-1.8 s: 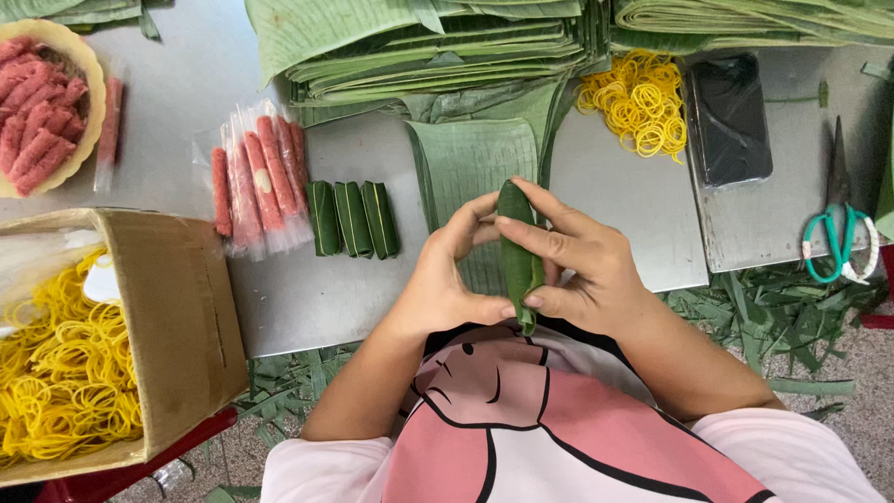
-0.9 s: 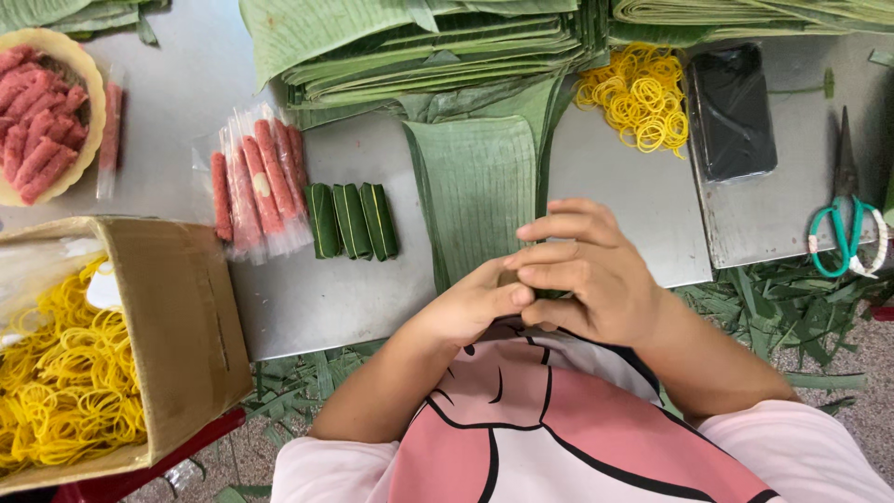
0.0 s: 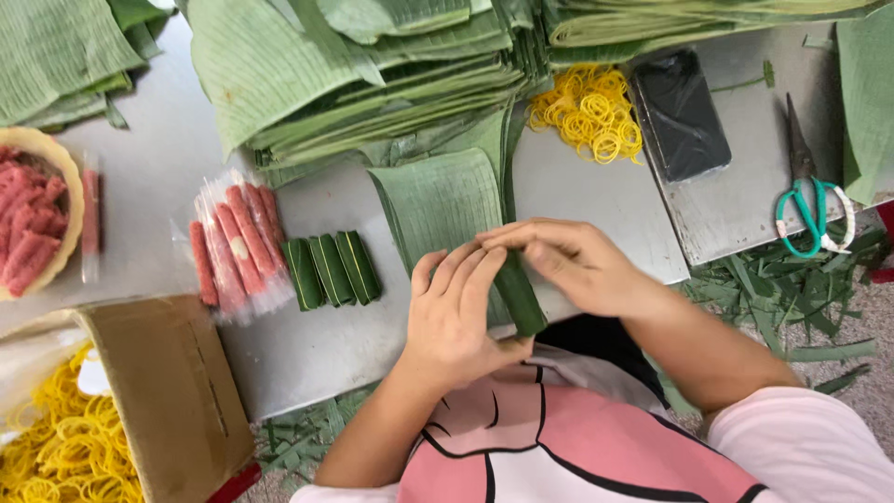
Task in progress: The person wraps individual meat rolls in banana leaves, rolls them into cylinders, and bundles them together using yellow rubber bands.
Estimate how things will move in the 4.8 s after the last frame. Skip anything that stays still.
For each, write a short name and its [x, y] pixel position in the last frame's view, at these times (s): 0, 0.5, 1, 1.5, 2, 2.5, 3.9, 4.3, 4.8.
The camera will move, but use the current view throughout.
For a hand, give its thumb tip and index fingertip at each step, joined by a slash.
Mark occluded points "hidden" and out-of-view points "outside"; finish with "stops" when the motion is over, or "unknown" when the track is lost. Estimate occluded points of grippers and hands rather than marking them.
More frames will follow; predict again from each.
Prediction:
banana leaf wrapped roll: [517, 291] [497, 301] [463, 303] [435, 241] [385, 234] [461, 258] [292, 275] [301, 281] [301, 281]
yellow rubber band: hidden hidden hidden [437, 254] [450, 273] [463, 264] hidden hidden hidden
torn banana leaf piece: hidden hidden hidden hidden hidden hidden hidden [364, 165] [645, 111]
left hand: [525, 324]/[499, 246] [519, 346]/[470, 247] [457, 372]/[472, 237] [454, 299]/[406, 198] [422, 271]/[363, 191] [486, 301]/[420, 211] [336, 292]/[283, 235] [323, 217]/[329, 183] [255, 259]/[281, 260]
right hand: [532, 249]/[498, 249] [628, 68]/[628, 68] [516, 237]/[513, 238] [472, 306]/[486, 306] [550, 311]/[503, 314] [500, 283]/[465, 261] unknown

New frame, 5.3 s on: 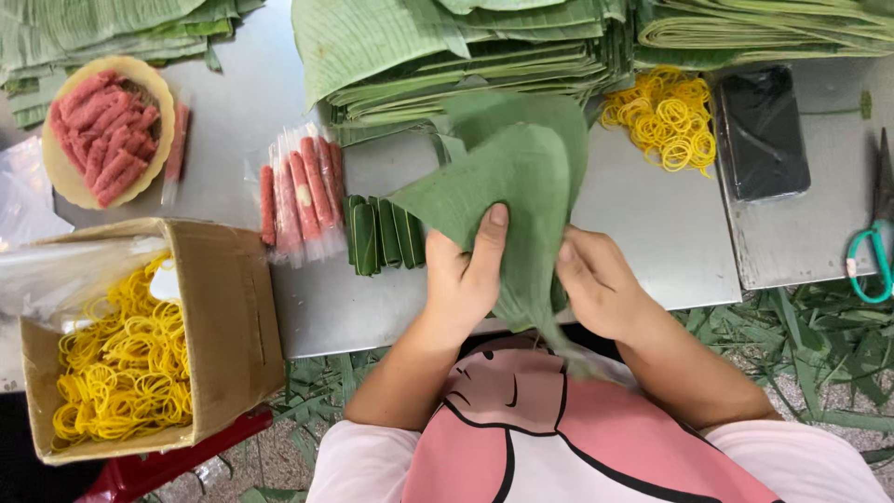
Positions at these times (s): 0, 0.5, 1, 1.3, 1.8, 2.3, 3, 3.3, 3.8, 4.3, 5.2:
torn banana leaf piece: [510, 196] [619, 155] [497, 305] [512, 328] [507, 197] [510, 221] [508, 218] [518, 214] stops
pink meat roll in plastic sleeve: [267, 204] [267, 204] [267, 204] [267, 204] hidden hidden hidden [291, 174] [518, 244] [505, 241] [518, 259]
left hand: [497, 209]/[502, 184] [555, 275]/[576, 269] [493, 293]/[510, 288] [510, 335]/[509, 312] [281, 173]/[249, 155] [274, 177]/[268, 189] [276, 184]/[260, 179] [313, 198]/[303, 190] [512, 231]/[509, 228] [500, 233]/[497, 231] [490, 252]/[474, 262]
right hand: [548, 249]/[524, 232] [636, 186]/[630, 160] [513, 313]/[508, 276] [499, 299]/[517, 284] [524, 254]/[499, 238] [503, 274]/[474, 258] [500, 276]/[477, 257] [500, 287]/[485, 258] [536, 279]/[524, 240] [538, 262]/[526, 232] [551, 257]/[569, 268]

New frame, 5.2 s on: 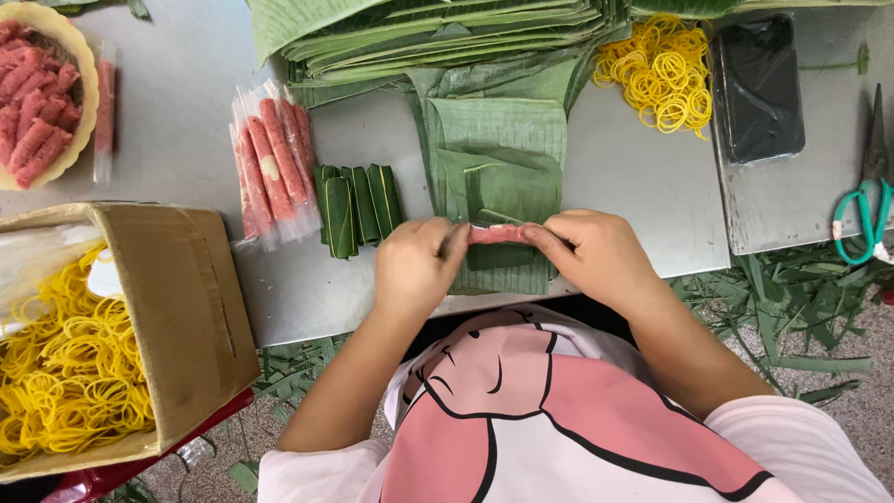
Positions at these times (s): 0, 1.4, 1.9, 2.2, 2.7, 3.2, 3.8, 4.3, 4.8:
torn banana leaf piece: [499, 196] [489, 186] [495, 231] hidden hidden hidden hidden hidden hidden
banana leaf wrapper: [497, 133] [497, 133] [497, 133] [487, 185] [496, 203] [490, 192] [493, 181] [484, 180] [556, 235]
left hand: [466, 229]/[449, 240] [493, 264]/[487, 237] [484, 275]/[490, 255] [493, 210]/[492, 194] [494, 229]/[486, 213] [487, 219]/[482, 193] [496, 200]/[477, 154] [511, 227]/[501, 186] [516, 299]/[508, 171]
right hand: [531, 234]/[550, 245] [516, 211]/[507, 185] [526, 282]/[511, 233] [515, 232]/[526, 206] [510, 242]/[505, 214] [504, 217]/[504, 190] [523, 190]/[510, 153] [524, 220]/[518, 174] [541, 297]/[540, 192]

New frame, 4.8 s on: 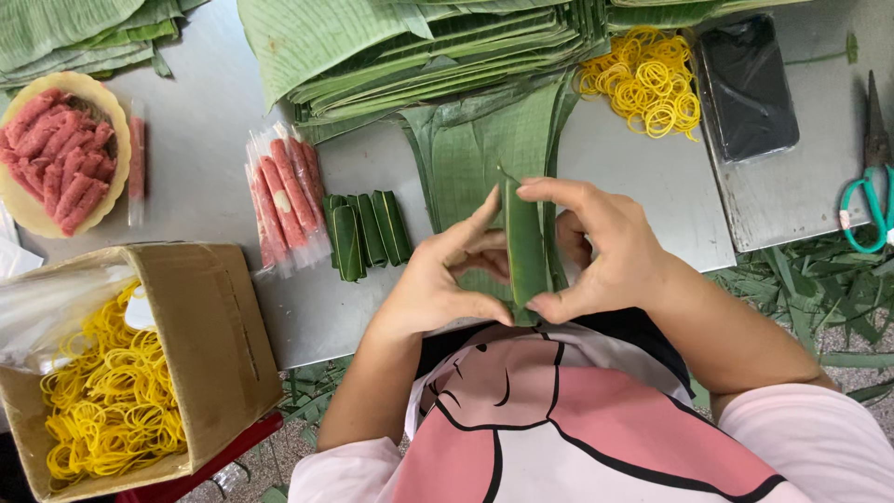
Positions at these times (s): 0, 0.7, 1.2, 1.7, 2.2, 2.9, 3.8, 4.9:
banana leaf wrapper: [525, 245] [545, 290] [543, 267] [558, 272] [548, 277] [504, 254] [462, 220] [481, 300]
yellow rubber band: hidden hidden hidden hidden hidden [541, 186] [483, 262] [519, 273]
left hand: [509, 308]/[493, 185] [525, 299]/[555, 230] [531, 293]/[540, 225] [539, 290]/[550, 241] [557, 322]/[517, 234] [507, 318]/[484, 201] [454, 256]/[462, 182] [496, 363]/[487, 240]
right hand: [533, 304]/[523, 203] [524, 296]/[512, 282] [528, 302]/[530, 258] [566, 251]/[549, 243] [559, 211]/[547, 202] [574, 183]/[574, 177] [510, 307]/[508, 285] [519, 245]/[491, 245]

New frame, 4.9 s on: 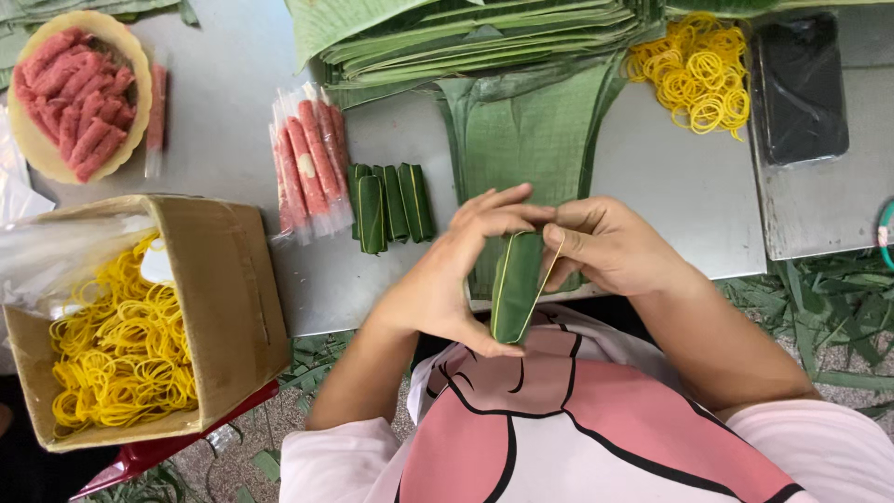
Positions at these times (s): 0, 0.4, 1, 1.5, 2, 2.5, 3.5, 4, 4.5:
banana leaf wrapper: [515, 286] [388, 222] [392, 213] [395, 205] stops
yellow rubber band: [550, 263] [385, 225] hidden hidden hidden hidden hidden hidden hidden
torn banana leaf piece: hidden hidden outside [473, 139] [499, 163] [511, 267] [532, 169] [505, 193] [515, 188]
pink meat roll in plastic sleeve: [293, 179] [293, 179] [293, 179] [293, 179] [293, 179] [293, 179] [283, 164] [316, 183] [513, 229]
left hand: [521, 352]/[526, 225] [406, 274]/[385, 189] [449, 235]/[411, 171] [431, 155]/[446, 128] [495, 200]/[511, 180] [483, 211]/[524, 213] [294, 172]/[286, 170] [346, 197]/[310, 158] [464, 221]/[480, 233]
right hand: [551, 234]/[520, 232] [517, 50]/[519, 37] outside [523, 206]/[515, 203] [512, 252]/[511, 206] [559, 271]/[538, 249] [543, 219]/[522, 193] [504, 259]/[498, 215] [558, 224]/[562, 242]

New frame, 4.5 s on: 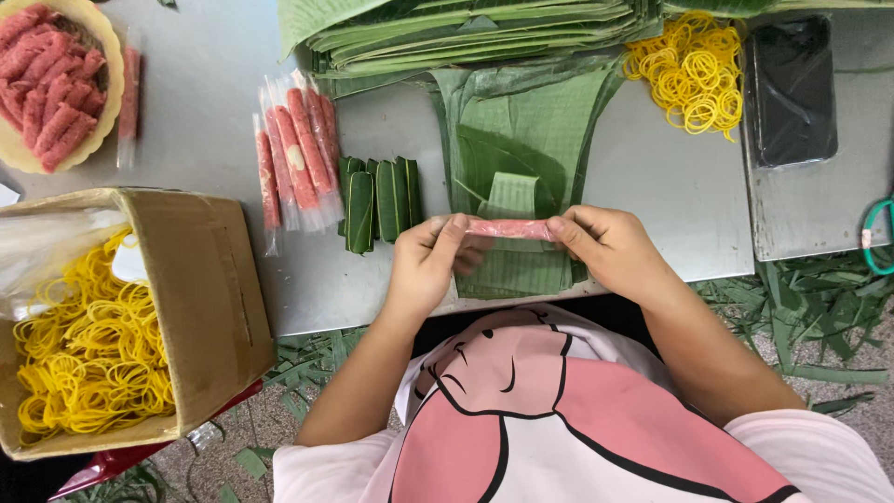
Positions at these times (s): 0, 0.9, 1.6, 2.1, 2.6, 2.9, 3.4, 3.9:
torn banana leaf piece: [511, 189] [516, 185] [509, 172] [507, 235] hidden hidden hidden hidden
banana leaf wrapper: [528, 133] [528, 133] [528, 133] [528, 133] [531, 204] [531, 219] [529, 204] [526, 161]
left hand: [460, 221]/[476, 233] [508, 192]/[500, 181] [513, 232]/[509, 208] [504, 297]/[510, 270] [511, 211]/[505, 199] [515, 240]/[515, 215] [516, 209]/[510, 193] [510, 183]/[505, 137]
right hand: [554, 226]/[558, 244] [535, 208]/[532, 191] [533, 196]/[527, 172] [528, 284]/[523, 224] [538, 228]/[540, 198] [532, 249]/[528, 218] [535, 221]/[532, 195] [550, 189]/[531, 155]

